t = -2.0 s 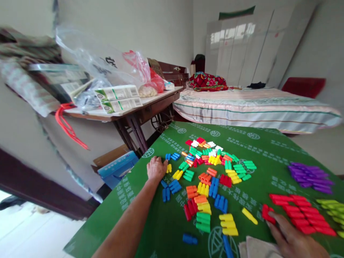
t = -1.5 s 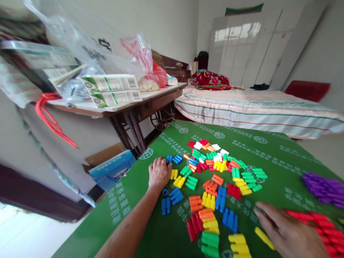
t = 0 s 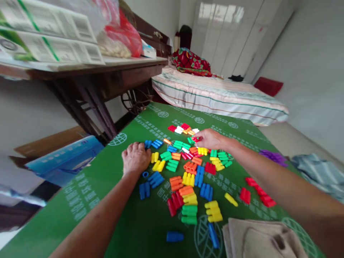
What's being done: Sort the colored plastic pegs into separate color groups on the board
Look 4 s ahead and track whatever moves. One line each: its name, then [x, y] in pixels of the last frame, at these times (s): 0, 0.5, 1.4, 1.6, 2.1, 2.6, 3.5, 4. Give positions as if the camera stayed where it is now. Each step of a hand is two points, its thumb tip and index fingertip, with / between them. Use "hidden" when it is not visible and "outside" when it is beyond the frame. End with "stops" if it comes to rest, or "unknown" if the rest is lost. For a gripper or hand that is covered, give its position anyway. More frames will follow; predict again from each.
long red plastic peg: [197, 139] [261, 203] [249, 197] [249, 194] [249, 191] [249, 189] [248, 186] [248, 186]
right hand: [196, 146]/[195, 144] [266, 210]/[267, 215] [263, 212]/[257, 209] [266, 210]/[258, 206] [267, 209]/[262, 209] [266, 208]/[262, 208] [254, 204]/[251, 201] [246, 198]/[245, 193]

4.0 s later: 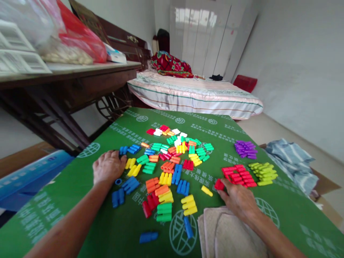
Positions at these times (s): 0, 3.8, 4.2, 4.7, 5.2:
left hand: [125, 155]/[118, 152] [124, 156]/[117, 152] [121, 156]/[116, 155] [116, 153]/[116, 156] [110, 150]/[114, 154]
right hand: [221, 189]/[221, 185] [231, 252]/[227, 249] [236, 214]/[230, 211] [233, 194]/[231, 187] [233, 194]/[230, 188]

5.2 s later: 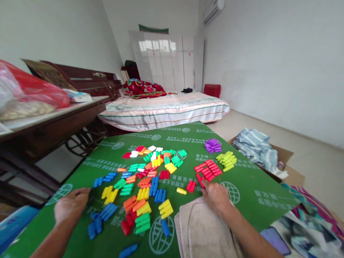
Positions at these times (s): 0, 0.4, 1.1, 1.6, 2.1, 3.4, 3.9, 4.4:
long red plastic peg: [200, 180] [201, 181] [202, 183] [201, 183] [200, 184] [215, 172] stops
left hand: [85, 188]/[91, 191] [159, 167]/[160, 168] [194, 179]/[194, 176] [197, 185]/[197, 186] [196, 187]/[196, 187] [215, 180]/[215, 175] [211, 172]/[212, 175] [211, 172]/[212, 173]
right hand: [205, 189]/[203, 186] [204, 189]/[204, 184] [208, 188]/[207, 187] [206, 188]/[206, 186] [205, 188]/[205, 189] [218, 168]/[220, 175] [218, 165]/[220, 173] [218, 166]/[218, 170]

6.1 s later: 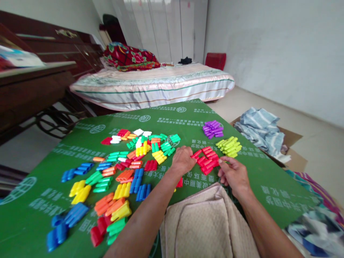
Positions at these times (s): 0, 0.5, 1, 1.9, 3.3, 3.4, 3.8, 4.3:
red plastic peg: [197, 154] [196, 153] [203, 155] [204, 155] hidden hidden hidden hidden
left hand: [193, 160]/[192, 157] [194, 158]/[193, 158] [200, 156]/[202, 158] [203, 155]/[204, 159] [144, 157]/[144, 148] [140, 158]/[141, 148] [137, 153]/[138, 151] unknown
right hand: [218, 159]/[219, 159] [219, 159]/[219, 159] [218, 160]/[219, 160] [218, 160]/[219, 159] [219, 169]/[222, 166] stops

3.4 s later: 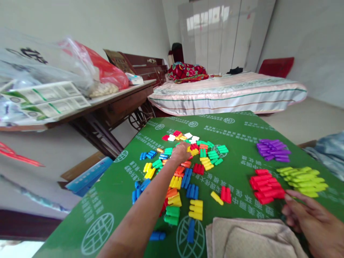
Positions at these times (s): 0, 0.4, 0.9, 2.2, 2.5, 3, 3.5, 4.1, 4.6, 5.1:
red triple peg block: [195, 147] [195, 147] hidden [219, 162] [238, 195] [244, 212] [252, 214] [277, 180] [278, 177] [268, 179]
yellow triple peg block: [188, 148] hidden hidden [180, 150] stops
right hand: [284, 196]/[284, 194] [285, 196]/[286, 195] [283, 197]/[285, 195] [266, 193]/[263, 188] [248, 196]/[246, 189] [254, 218]/[238, 201] [255, 219]/[246, 202] [280, 188]/[270, 175] [285, 184]/[277, 178] [274, 188]/[260, 172]

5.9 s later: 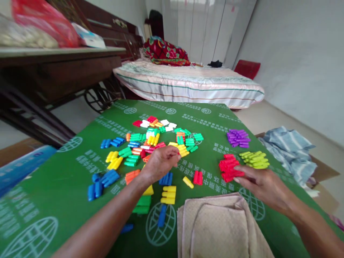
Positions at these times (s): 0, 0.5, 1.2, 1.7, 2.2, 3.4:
small red peg block: [150, 149] [150, 149] hidden hidden [217, 179] [238, 159]
left hand: [181, 157]/[180, 156] [173, 156]/[171, 155] [161, 148]/[160, 147] [173, 144]/[173, 144] [223, 177]/[216, 176] [173, 206]/[169, 211]
right hand: [238, 178]/[232, 172] [217, 205]/[207, 200] [217, 211]/[208, 208] [215, 198]/[208, 194] [216, 186]/[213, 172] [235, 158]/[230, 161]

